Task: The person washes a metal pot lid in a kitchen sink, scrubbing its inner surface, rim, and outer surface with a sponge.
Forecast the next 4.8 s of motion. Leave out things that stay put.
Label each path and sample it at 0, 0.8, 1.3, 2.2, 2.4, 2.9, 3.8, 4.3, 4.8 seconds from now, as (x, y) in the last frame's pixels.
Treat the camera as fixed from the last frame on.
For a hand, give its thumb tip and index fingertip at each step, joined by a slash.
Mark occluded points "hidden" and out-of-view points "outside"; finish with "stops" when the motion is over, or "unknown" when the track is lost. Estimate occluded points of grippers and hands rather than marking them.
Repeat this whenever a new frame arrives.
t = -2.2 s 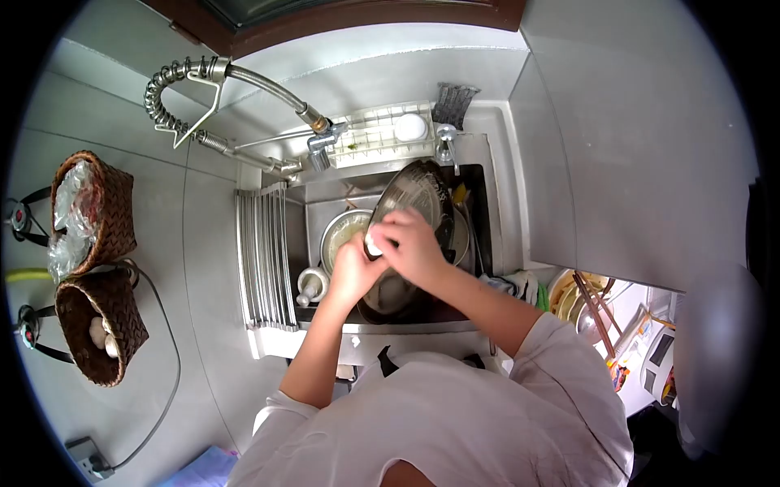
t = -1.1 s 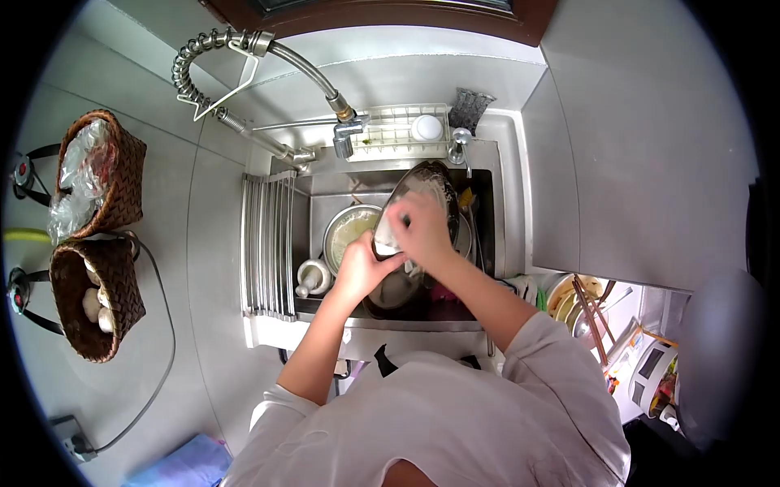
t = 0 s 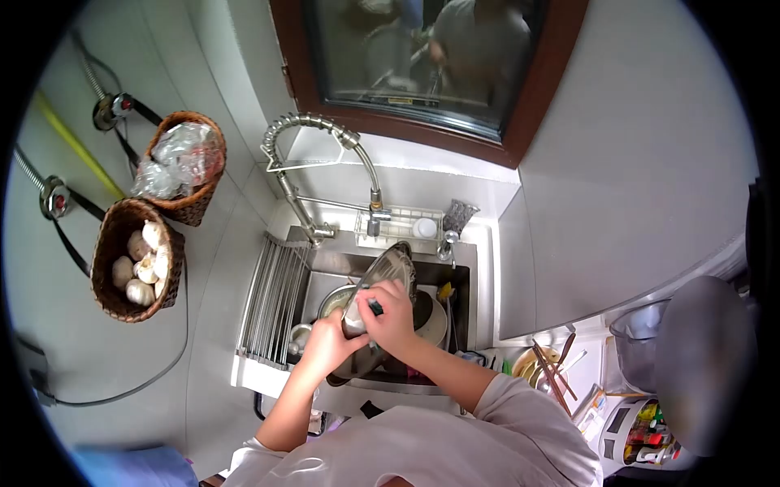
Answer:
metal pot lid: (381, 295) (337, 292) (341, 291) (345, 285) (345, 298) (344, 294) (344, 294) (344, 293) (348, 289)
green scouring sponge: (375, 308) (336, 302) (359, 281) (353, 285) (380, 278) (369, 276) (362, 277) (366, 286) hidden
left hand: (370, 336)/(346, 322) (332, 326)/(316, 313) (340, 318)/(312, 311) (342, 311)/(315, 296) (344, 315)/(318, 296) (318, 267)/(309, 275) (316, 265)/(313, 280) (314, 264)/(312, 275) (311, 266)/(309, 274)
right hand: (362, 299)/(364, 296) (323, 297)/(325, 295) (347, 254)/(348, 255) (341, 256)/(342, 254) (373, 251)/(373, 252) (368, 247)/(367, 249) (362, 248)/(362, 248) (370, 257)/(368, 256) (335, 286)/(333, 281)

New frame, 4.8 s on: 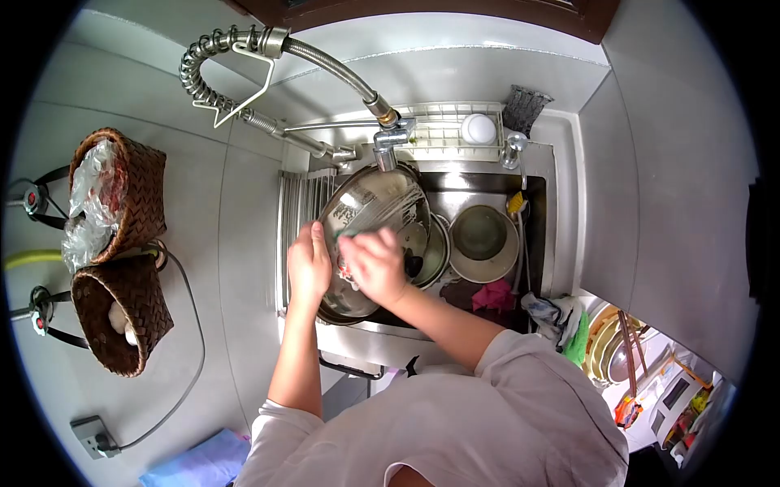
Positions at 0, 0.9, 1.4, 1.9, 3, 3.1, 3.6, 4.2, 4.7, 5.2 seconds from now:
metal pot lid: (373, 242) (355, 250) (343, 249) (337, 249) (342, 271) (341, 267) (342, 261) (346, 251) (349, 250) (333, 255)
green scouring sponge: hidden hidden hidden hidden (369, 226) (367, 238) (356, 239) (353, 241) (350, 243) (355, 267)
left hand: (314, 224)/(320, 229) (306, 260)/(313, 255) (301, 265)/(309, 256) (297, 267)/(307, 256) (297, 268)/(315, 281) (298, 263)/(316, 280) (338, 281)/(316, 273) (341, 280)/(316, 274) (341, 279)/(316, 272) (345, 286)/(320, 276)
right hand: (353, 242)/(348, 238) (333, 224)/(331, 218) (317, 269)/(314, 266) (317, 282)/(314, 279) (343, 188)/(345, 181) (340, 197)/(343, 193) (327, 203)/(329, 201) (307, 254)/(307, 253) (306, 268)/(305, 267) (319, 229)/(320, 220)

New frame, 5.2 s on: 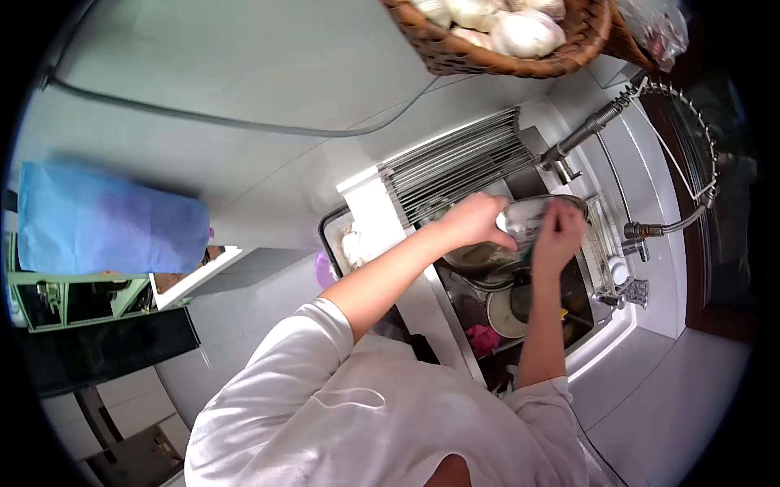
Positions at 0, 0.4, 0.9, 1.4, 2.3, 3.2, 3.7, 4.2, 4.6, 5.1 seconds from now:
metal pot lid: (533, 225) (527, 229) (532, 233) (527, 232) (521, 230) (536, 240) (539, 242) (541, 235) (518, 230) (522, 234)
green scouring sponge: (531, 250) (541, 244) (553, 245) (555, 243) (559, 244) (551, 247) (543, 250) (535, 252) (563, 232) (561, 232)
left hand: (513, 250)/(495, 215) (513, 251)/(505, 213) (508, 247)/(495, 216) (504, 238)/(498, 210) (461, 248)/(458, 237) (509, 214)/(489, 220) (503, 205)/(488, 217) (495, 197)/(491, 208) (457, 222)/(458, 238) (496, 255)/(489, 235)
right hand: (552, 205)/(556, 201) (565, 203)/(564, 207) (576, 207)/(575, 206) (580, 218)/(573, 221) (585, 220)/(583, 219) (572, 211)/(571, 209) (547, 213)/(547, 210) (493, 231)/(494, 226) (580, 194)/(578, 191) (578, 190)/(577, 189)

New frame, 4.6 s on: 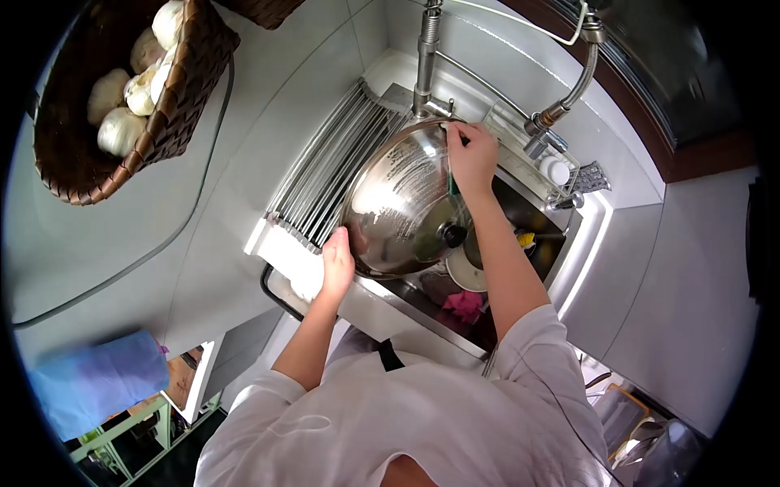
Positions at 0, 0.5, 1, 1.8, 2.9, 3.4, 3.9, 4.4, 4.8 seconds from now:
metal pot lid: (405, 201) (406, 204) (409, 197) (417, 200) (424, 209) (424, 213) (432, 221) (434, 231) (434, 231)
left hand: (344, 229)/(357, 240) (388, 241)/(375, 225) (390, 223)/(359, 201) (392, 218)/(366, 197) (392, 189)/(369, 183) (386, 193)/(372, 184) (395, 188)/(386, 182) (399, 205)/(387, 201) (413, 195)/(390, 190)
right hand: (449, 125)/(445, 123) (443, 123)/(446, 122) (395, 162)/(395, 162) (453, 135)/(452, 138) (407, 166)/(414, 155) (417, 168)/(419, 159) (456, 171)/(462, 170) (477, 208)/(485, 205) (460, 200)/(467, 191)

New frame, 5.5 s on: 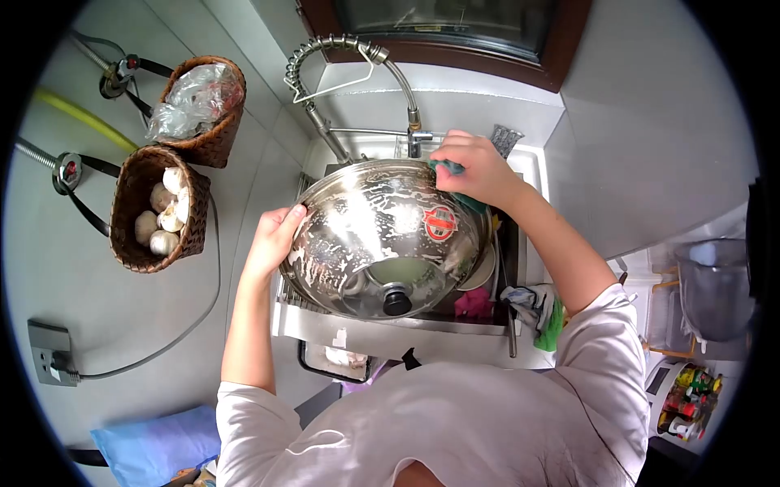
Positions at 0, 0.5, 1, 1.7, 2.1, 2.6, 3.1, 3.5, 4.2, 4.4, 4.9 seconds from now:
metal pot lid: (386, 239) (372, 255) (356, 245) (349, 227) (366, 217) (367, 258) (360, 256) (369, 251) (354, 254) (357, 256) (350, 257)
green scouring sponge: (458, 185) (449, 187) (440, 169) (461, 156) (469, 150) (420, 172) (417, 162) (366, 157) (404, 162) (396, 165) (416, 171)
left hand: (301, 207)/(311, 221) (294, 203)/(296, 225) (266, 208)/(276, 224) (240, 209)/(258, 225) (259, 219)/(278, 232) (291, 204)/(301, 216) (291, 200)/(300, 213) (288, 198)/(296, 214) (273, 195)/(278, 214) (280, 207)/(286, 220) (271, 209)/(280, 223)
right hand: (442, 172)/(434, 160) (413, 187)/(416, 171) (408, 157)/(393, 138) (432, 133)/(422, 117) (445, 118)/(432, 103) (387, 171)/(369, 151) (399, 165)/(391, 142) (378, 175)/(365, 147) (380, 173)/(366, 151) (385, 174)/(370, 148) (407, 177)/(407, 150)

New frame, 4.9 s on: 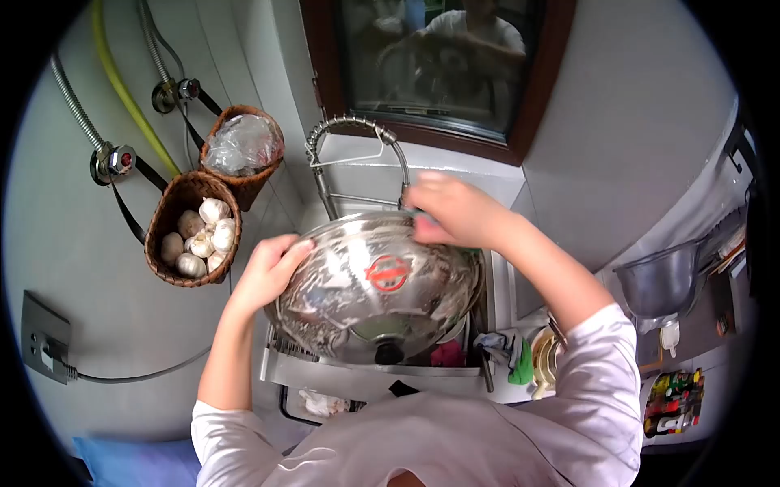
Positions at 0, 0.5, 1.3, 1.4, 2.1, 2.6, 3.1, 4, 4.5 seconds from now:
metal pot lid: (375, 287) (383, 278) (396, 271) (395, 274) (379, 299) (385, 302) (372, 262) (375, 274) (377, 276)
green scouring sponge: (427, 226) (465, 221) (492, 216) (488, 216) (466, 238) (433, 230) (466, 192) (458, 212) (449, 216)
left hand: (312, 248)/(312, 261) (295, 245)/(301, 255) (295, 253)/(309, 261) (300, 252)/(313, 261) (314, 255)/(319, 271) (322, 233)/(322, 250) (262, 241)/(276, 261) (316, 226)/(314, 247) (313, 223)/(315, 243)
right hand: (420, 230)/(422, 212) (446, 205)/(442, 190) (474, 194)/(475, 185) (473, 193)/(474, 186) (433, 219)/(433, 209) (371, 207)/(382, 193) (432, 163)/(437, 162) (424, 195)/(429, 193) (408, 190)/(418, 187)

